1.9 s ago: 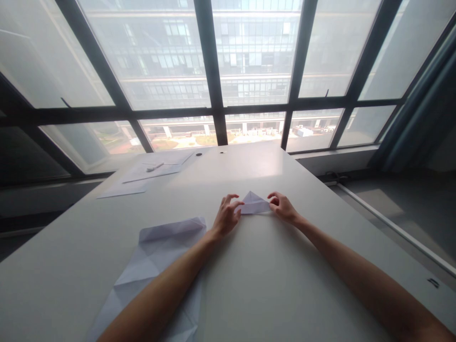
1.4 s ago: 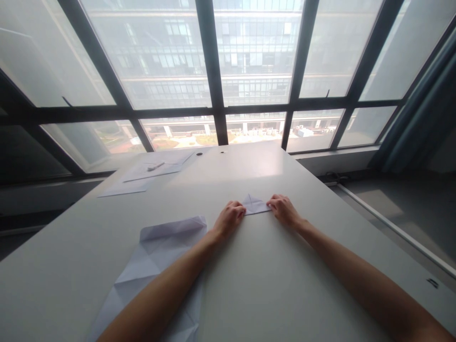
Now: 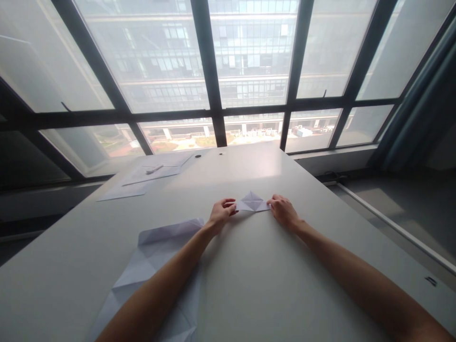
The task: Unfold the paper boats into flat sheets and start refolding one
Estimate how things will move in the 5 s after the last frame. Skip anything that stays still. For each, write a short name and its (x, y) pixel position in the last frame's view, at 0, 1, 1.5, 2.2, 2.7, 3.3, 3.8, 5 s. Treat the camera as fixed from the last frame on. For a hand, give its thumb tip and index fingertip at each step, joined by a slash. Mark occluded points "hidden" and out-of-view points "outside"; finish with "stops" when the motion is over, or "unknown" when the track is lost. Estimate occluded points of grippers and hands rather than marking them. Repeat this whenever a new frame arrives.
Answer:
small folded white paper: (252, 202) (251, 207) (250, 206) (250, 207) (251, 205) (252, 211) (251, 211) (256, 221)
left hand: (238, 204)/(236, 201) (240, 213)/(246, 210) (239, 211)/(241, 217) (245, 216)/(241, 213) (243, 212)/(241, 214) (242, 208)/(242, 193) (245, 213)/(248, 206) (251, 227)/(255, 210)
right hand: (272, 205)/(267, 206) (267, 207)/(267, 210) (265, 208)/(264, 210) (261, 212)/(261, 208) (262, 209)/(261, 204) (263, 202)/(258, 198) (256, 222)/(251, 221) (262, 213)/(257, 209)

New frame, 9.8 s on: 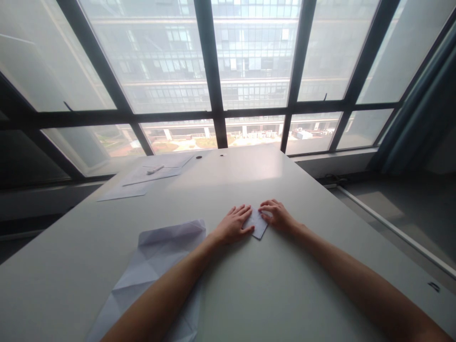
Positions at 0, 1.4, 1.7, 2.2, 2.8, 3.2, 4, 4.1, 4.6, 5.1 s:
left hand: (255, 228)/(255, 210) (255, 228)/(255, 208) (253, 231)/(258, 221) (247, 229)/(251, 228) (249, 229)/(250, 229) (247, 229)/(253, 225) (251, 229)/(255, 220) (250, 226)/(255, 219) (251, 228)/(252, 218) (254, 231)/(259, 230)
right hand: (262, 215)/(258, 212) (263, 215)/(258, 212) (263, 215)/(258, 212) (264, 217)/(260, 220) (259, 231)/(254, 238) (260, 229)/(252, 236) (261, 228)/(251, 233) (261, 227)/(251, 233) (263, 222)/(256, 226) (259, 225)/(258, 226)

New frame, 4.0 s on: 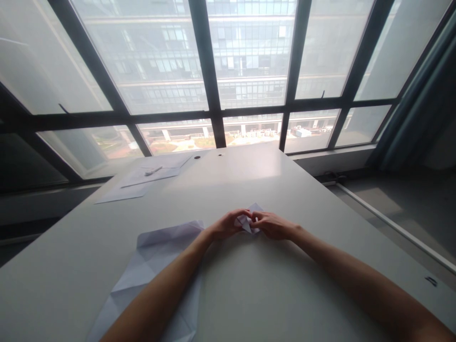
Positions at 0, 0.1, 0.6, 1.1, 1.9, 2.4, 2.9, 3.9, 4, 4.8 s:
left hand: (249, 228)/(253, 219) (249, 225)/(253, 219) (250, 228)/(251, 217) (253, 230)/(258, 229) (252, 230)/(257, 231) (252, 228)/(256, 226) (248, 217)/(250, 221) (245, 217)/(249, 215) (247, 219)/(252, 214) (245, 215)/(249, 217)
right hand: (259, 227)/(249, 232) (260, 226)/(250, 232) (261, 221)/(254, 225) (258, 224)/(256, 225) (267, 213)/(261, 217) (264, 215)/(259, 218) (261, 220)/(259, 220) (261, 214)/(257, 215) (262, 214)/(257, 215) (260, 214)/(259, 220)

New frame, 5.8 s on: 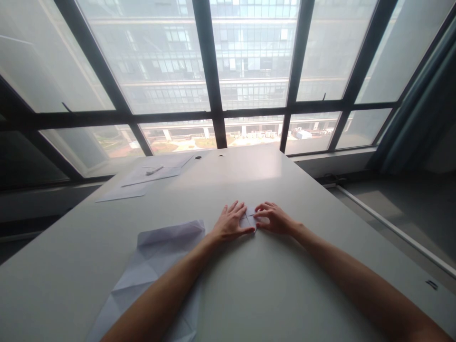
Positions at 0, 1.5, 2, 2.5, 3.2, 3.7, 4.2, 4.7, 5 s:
small folded white paper: (249, 219) (254, 218) (255, 217) (256, 215) (252, 207) (251, 205) (253, 215) stops
left hand: (254, 230)/(249, 207) (247, 219)/(247, 211) (247, 221)/(247, 215) (247, 221)/(248, 212) (245, 210)/(243, 203) (241, 206)/(244, 206) (245, 217)/(251, 215) (247, 221)/(254, 216) (248, 220)/(252, 217)
right hand: (257, 224)/(254, 220) (263, 215)/(259, 212) (262, 216)/(262, 208) (264, 215)/(264, 206) (262, 206)/(260, 200) (263, 206)/(260, 207) (261, 217)/(257, 218) (257, 219)/(252, 219) (259, 217)/(259, 218)

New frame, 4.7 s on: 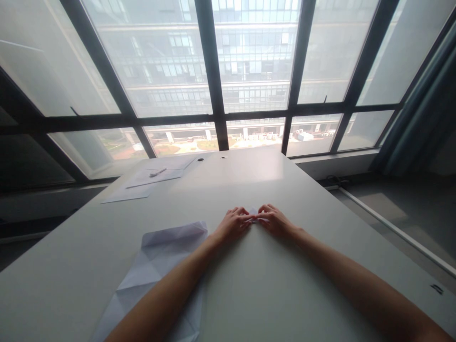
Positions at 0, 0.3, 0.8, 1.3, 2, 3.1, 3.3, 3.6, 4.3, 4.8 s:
right hand: (259, 221)/(254, 220) (261, 219)/(260, 220) (262, 216)/(259, 216) (269, 216)/(259, 214) (262, 217)/(260, 215) (267, 215)/(257, 213) (262, 216)/(258, 214) (264, 213)/(264, 210) (268, 209)/(268, 208) (263, 214)/(265, 214)

